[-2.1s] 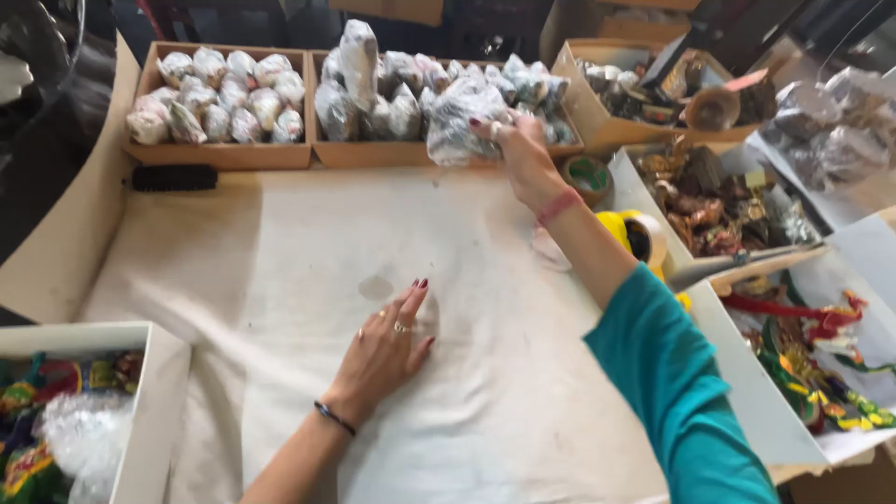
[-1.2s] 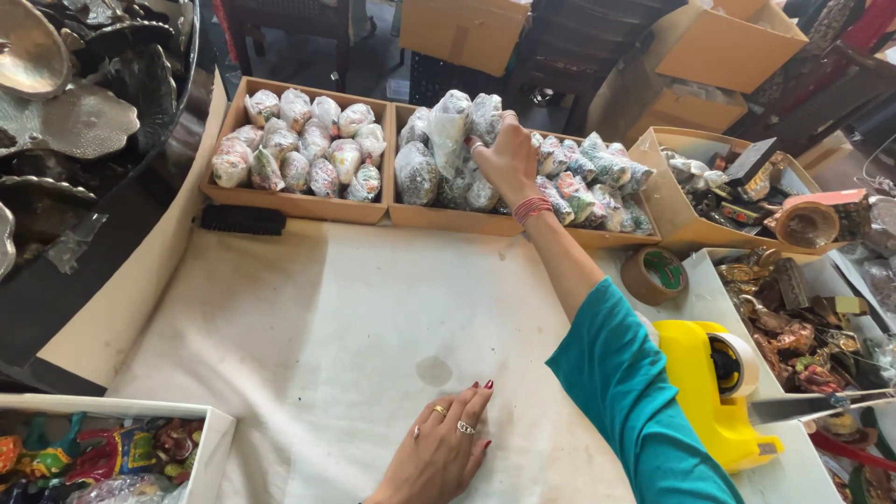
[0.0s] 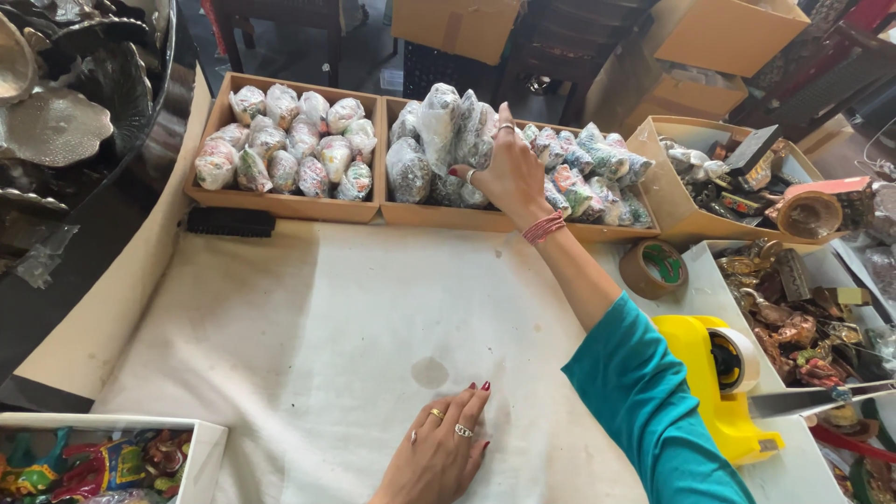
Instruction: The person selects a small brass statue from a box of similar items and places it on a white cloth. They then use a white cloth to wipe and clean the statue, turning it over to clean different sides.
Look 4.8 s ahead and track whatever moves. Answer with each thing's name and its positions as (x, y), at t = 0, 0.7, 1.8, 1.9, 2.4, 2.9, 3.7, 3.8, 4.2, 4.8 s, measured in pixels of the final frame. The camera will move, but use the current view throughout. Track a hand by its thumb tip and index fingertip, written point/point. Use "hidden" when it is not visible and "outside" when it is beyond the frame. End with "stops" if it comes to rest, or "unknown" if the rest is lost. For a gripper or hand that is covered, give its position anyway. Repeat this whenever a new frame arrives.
plastic-wrapped grey statue: (476, 130) (476, 131) (494, 124) (500, 124) (514, 112) (511, 123) (504, 125) (511, 124) (506, 122) (514, 106)
right hand: (453, 174)/(512, 102) (463, 157)/(477, 123) (496, 126)/(505, 113) (499, 123)/(510, 119) (514, 103)/(524, 102) (510, 121)/(525, 109) (499, 122)/(515, 117) (507, 114)/(527, 107) (499, 124)/(516, 111) (516, 98)/(522, 91)

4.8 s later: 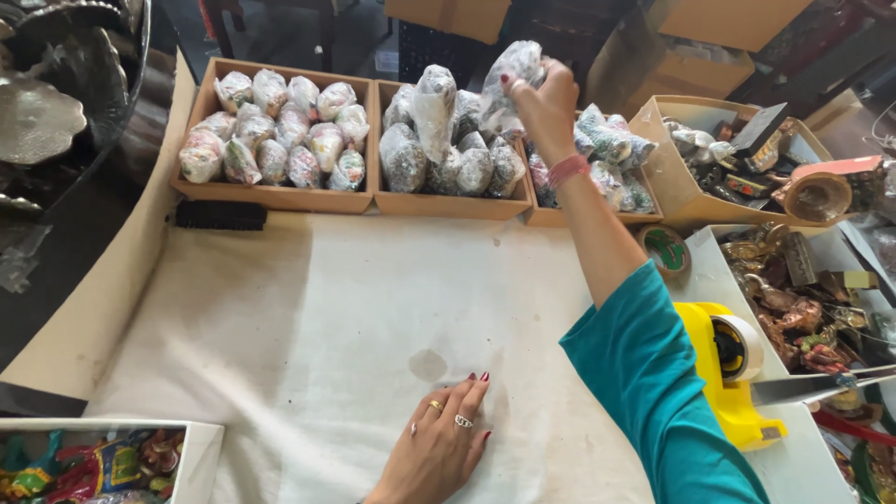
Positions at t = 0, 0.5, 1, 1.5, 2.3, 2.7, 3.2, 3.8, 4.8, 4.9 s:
plastic-wrapped grey statue: (510, 87) (522, 106) (501, 105) (502, 111) (498, 110) (501, 113) (498, 110) (498, 109) (496, 100) (496, 100)
left hand: (483, 438)/(478, 380) (484, 435)/(476, 378) (479, 437)/(477, 380) (480, 431)/(474, 379) (482, 431)/(475, 379) (482, 429)/(476, 378) (485, 428)/(477, 377) (485, 428)/(478, 377) (491, 419)/(488, 371) (506, 410)/(500, 361)
right hand: (511, 79)/(518, 71) (527, 106)/(541, 100) (492, 112)/(527, 95) (489, 144)/(551, 87) (500, 103)/(504, 96) (556, 76)/(531, 98) (509, 95)/(504, 98) (513, 95)/(534, 68) (512, 121)/(541, 98) (545, 146)/(562, 125)

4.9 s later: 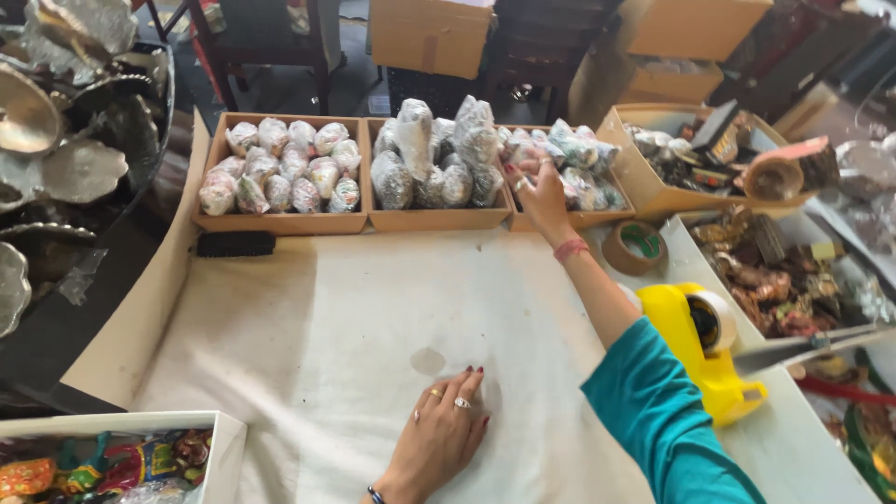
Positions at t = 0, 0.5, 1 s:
left hand: (484, 420)/(476, 372) (547, 347)/(544, 309) (623, 260)/(633, 227)
right hand: (512, 170)/(527, 149) (611, 289)/(612, 267) (612, 335)/(620, 329)

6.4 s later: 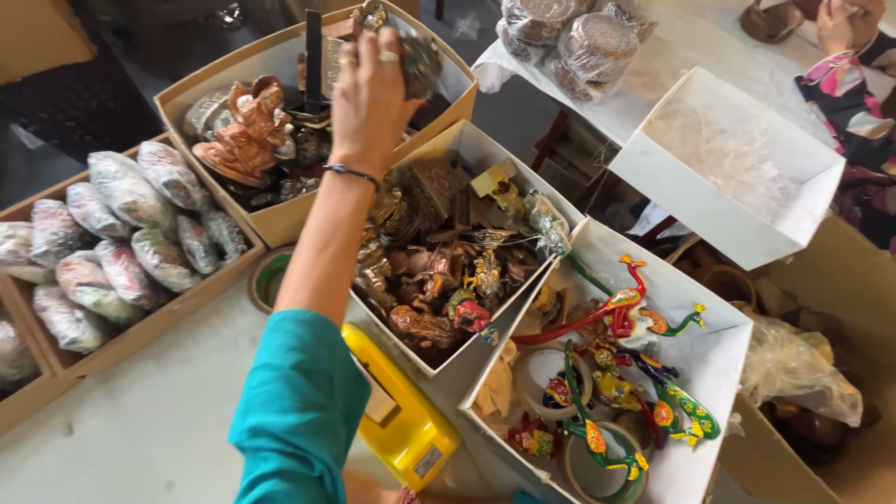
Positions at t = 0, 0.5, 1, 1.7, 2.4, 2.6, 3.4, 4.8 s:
dark ornate studded metal ornament: (412, 64) (325, 101) (325, 119) (317, 123) stops
small plastic-wrapped silvery figurine: (547, 221) (547, 221) (547, 221) (547, 221) (547, 221) (547, 221) (554, 206) (527, 202)
left hand: (415, 99)/(383, 35) (329, 134)/(296, 67) (336, 167)/(312, 112) (325, 203)/(317, 148) (258, 483)/(236, 428) outside outside outside

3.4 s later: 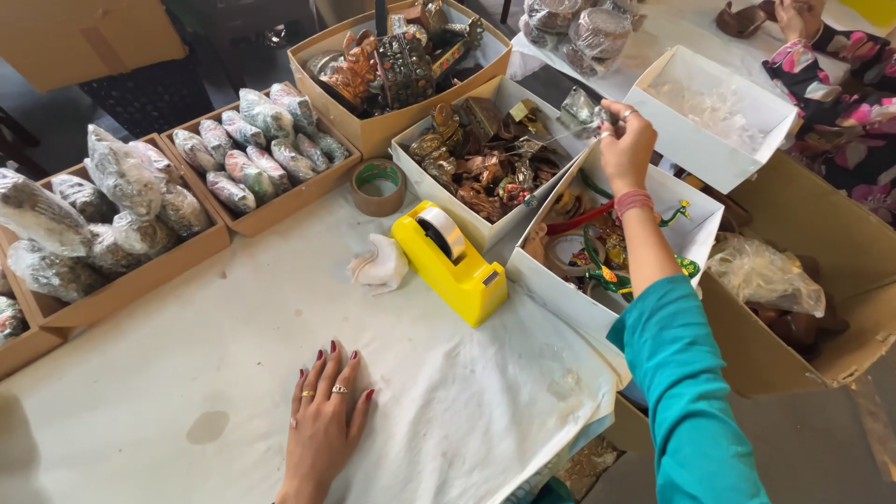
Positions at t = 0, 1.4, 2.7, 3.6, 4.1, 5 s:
small plastic-wrapped silvery figurine: (584, 112) (563, 130) stops
brown rectangular carved piece: (479, 119) (479, 119) (522, 58) hidden hidden (483, 185)
small brass seated deity statue: (433, 154) (433, 154) (433, 154) (440, 157) (448, 117) (329, 415)
left hand: (365, 392)/(352, 352) (367, 388)/(350, 350) (367, 386)/(350, 347) (363, 388)/(347, 352) (359, 400)/(344, 367) (353, 418)/(296, 409)
right hand: (603, 121)/(602, 100) (483, 122)/(499, 89) (530, 71)/(549, 64) (439, 159)/(447, 152) (487, 110)/(482, 108) (328, 391)/(321, 385)

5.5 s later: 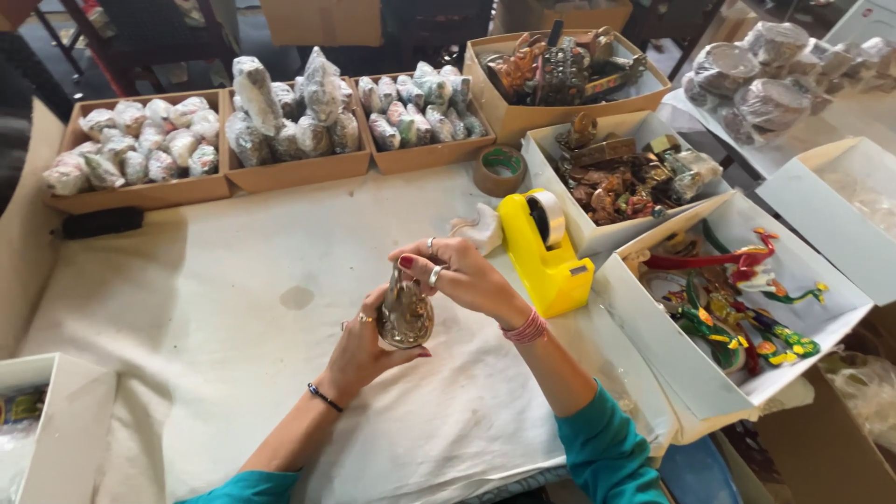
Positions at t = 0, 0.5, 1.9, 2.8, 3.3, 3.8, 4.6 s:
small brass seated deity statue: (405, 309) (388, 263) (387, 274) (392, 273) (362, 284) (366, 281) (371, 283)
small crumpled white cloth: (479, 228) (479, 228) (479, 228) (479, 228) (479, 228) (473, 235) (466, 246)
left hand: (425, 352)/(391, 283) (365, 286)/(368, 262) (392, 307)/(370, 271) (399, 310)/(372, 275) (384, 308)/(372, 280) (383, 305)/(364, 279) (387, 309)/(371, 286)
right hand: (407, 260)/(396, 263) (420, 262)/(414, 244) (408, 281)/(397, 258) (413, 282)/(400, 259) (401, 292)/(388, 261) (471, 251)/(465, 231) (461, 257)/(460, 244)

